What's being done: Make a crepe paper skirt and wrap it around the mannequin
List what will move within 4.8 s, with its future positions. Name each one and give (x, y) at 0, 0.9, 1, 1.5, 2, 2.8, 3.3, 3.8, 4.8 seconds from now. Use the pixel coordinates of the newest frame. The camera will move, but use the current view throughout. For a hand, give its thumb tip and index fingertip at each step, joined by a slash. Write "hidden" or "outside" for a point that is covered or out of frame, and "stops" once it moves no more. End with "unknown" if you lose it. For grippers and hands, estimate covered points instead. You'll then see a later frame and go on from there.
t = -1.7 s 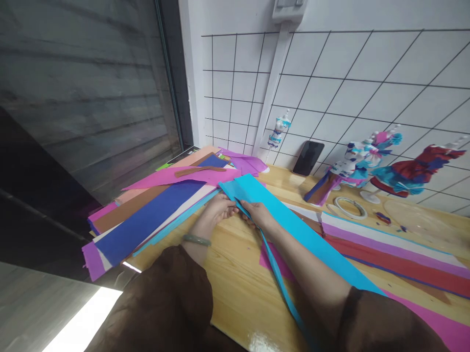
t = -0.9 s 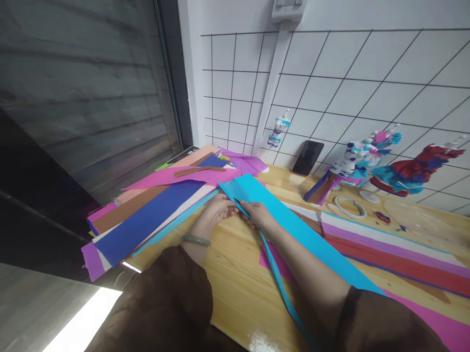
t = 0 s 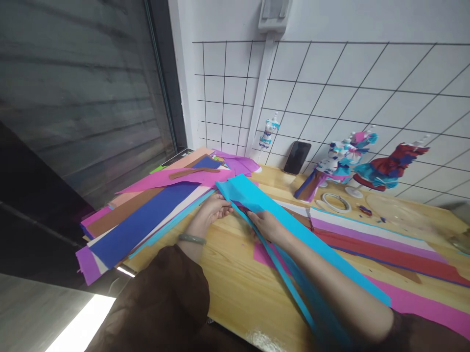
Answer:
wide turquoise crepe paper sheet: (290, 227) (305, 254) (305, 255) (319, 249) (348, 272) (352, 273) (344, 270) (339, 269) (342, 266)
narrow turquoise crepe paper strip: (276, 264) (281, 273) (281, 272) (282, 273) (309, 292) (299, 293) (297, 295) (295, 296) (297, 290)
small black thread snips: (243, 209) (367, 270) (368, 269) (406, 267) outside (301, 274) (301, 279) (299, 282) (275, 238)
left hand: (234, 204)/(228, 200) (234, 203)/(230, 200) (233, 202)/(229, 200) (235, 201)/(232, 201) (275, 241)/(271, 242) (264, 220)/(258, 225) (264, 217)/(256, 223) (261, 221)/(256, 226) (258, 221)/(255, 218)
right hand: (246, 212)/(254, 230) (357, 276)/(357, 274) (356, 273)/(357, 273) (389, 274)/(390, 278) (457, 327)/(458, 328) (295, 282)/(298, 288) (297, 286)/(296, 291) (294, 285)/(291, 289) (277, 232)/(281, 253)

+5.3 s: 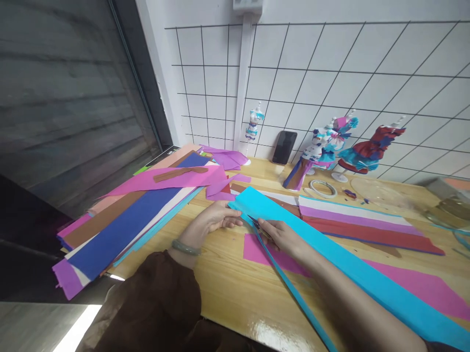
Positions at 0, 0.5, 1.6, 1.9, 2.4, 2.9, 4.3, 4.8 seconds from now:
narrow turquoise crepe paper strip: (283, 277) (282, 275) (279, 271) (276, 272) (273, 273) (274, 273) (261, 272) (260, 275)
small black thread snips: (256, 223) (253, 220) (253, 221) (249, 219) (248, 217) (248, 217) (243, 211) (240, 209)
right hand: (258, 218)/(264, 238) (256, 218)/(266, 236) (255, 219)/(266, 235) (252, 217)/(262, 234) (249, 214)/(259, 230) (249, 215)/(259, 231) (244, 211)/(252, 226) (241, 206)/(248, 222)

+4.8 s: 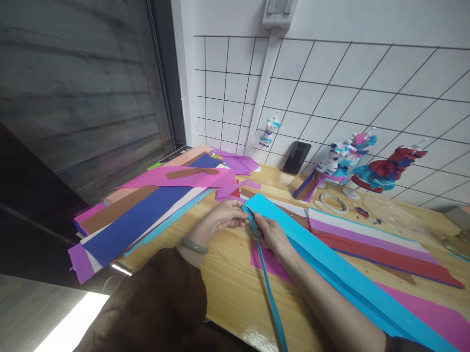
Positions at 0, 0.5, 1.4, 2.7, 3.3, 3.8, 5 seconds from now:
wide turquoise crepe paper sheet: (327, 261) (328, 261) (334, 263) (357, 243) (240, 113) (193, 148) (202, 161)
narrow turquoise crepe paper strip: (268, 284) (266, 282) (276, 283) (281, 295) (268, 284) (263, 278) (263, 284)
small black thread snips: (252, 214) (252, 212) hidden (414, 282) (298, 121) (219, 150) outside

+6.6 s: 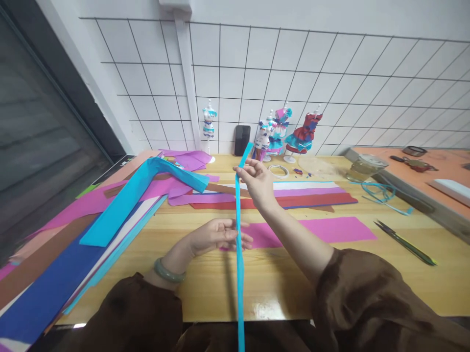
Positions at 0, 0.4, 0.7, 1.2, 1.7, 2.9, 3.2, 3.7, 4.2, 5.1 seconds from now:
narrow turquoise crepe paper strip: (239, 246) (226, 232) (266, 210) (309, 220) (303, 240) (300, 240) (304, 242) (306, 242) stops
left hand: (239, 233)/(249, 227) (236, 246)/(248, 232) (237, 241)/(244, 224) (233, 230)/(235, 241) (232, 237)/(228, 249) (232, 241)/(222, 254) (232, 247)/(218, 257) (232, 248)/(218, 256) (232, 250)/(220, 259) (230, 248)/(223, 255)
right hand: (239, 167)/(244, 162) (265, 169)/(270, 165) (321, 176)/(326, 174) (375, 213)/(379, 209) (384, 240)/(386, 232) (380, 232)/(384, 230) stops

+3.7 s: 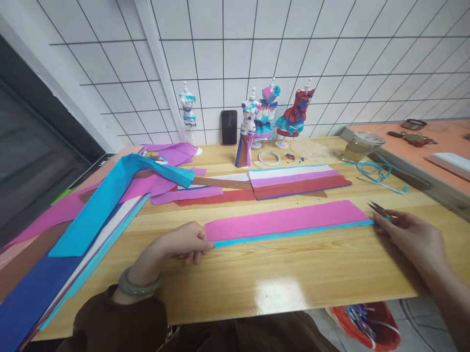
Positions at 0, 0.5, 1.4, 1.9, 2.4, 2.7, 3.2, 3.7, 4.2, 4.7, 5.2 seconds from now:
left hand: (216, 246)/(201, 256) (214, 250)/(203, 259) (212, 248)/(206, 254) (212, 251)/(205, 257) (212, 231)/(209, 231) (213, 231)/(210, 228) (209, 217)/(210, 215) (216, 238)/(214, 241) (209, 243)/(198, 248) (206, 240)/(193, 244) (204, 239)/(192, 244)

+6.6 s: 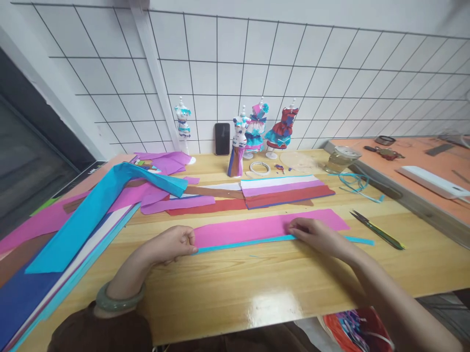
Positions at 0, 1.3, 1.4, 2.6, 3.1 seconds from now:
narrow turquoise crepe paper strip: (283, 238) (262, 246) stops
pink crepe paper rectangle: (270, 227) (250, 231) (252, 232) (258, 273) (258, 261)
white tape roll: (259, 168) (257, 168) (266, 160) (276, 192) (286, 184)
left hand: (197, 248)/(191, 247) (195, 256)/(192, 248) (195, 256)/(192, 248) (213, 252)/(213, 246) (213, 269)/(214, 275)
right hand: (290, 230)/(290, 236) (257, 174)/(259, 170) (262, 168)/(264, 169) (278, 197)/(278, 194) (288, 190)/(287, 187)

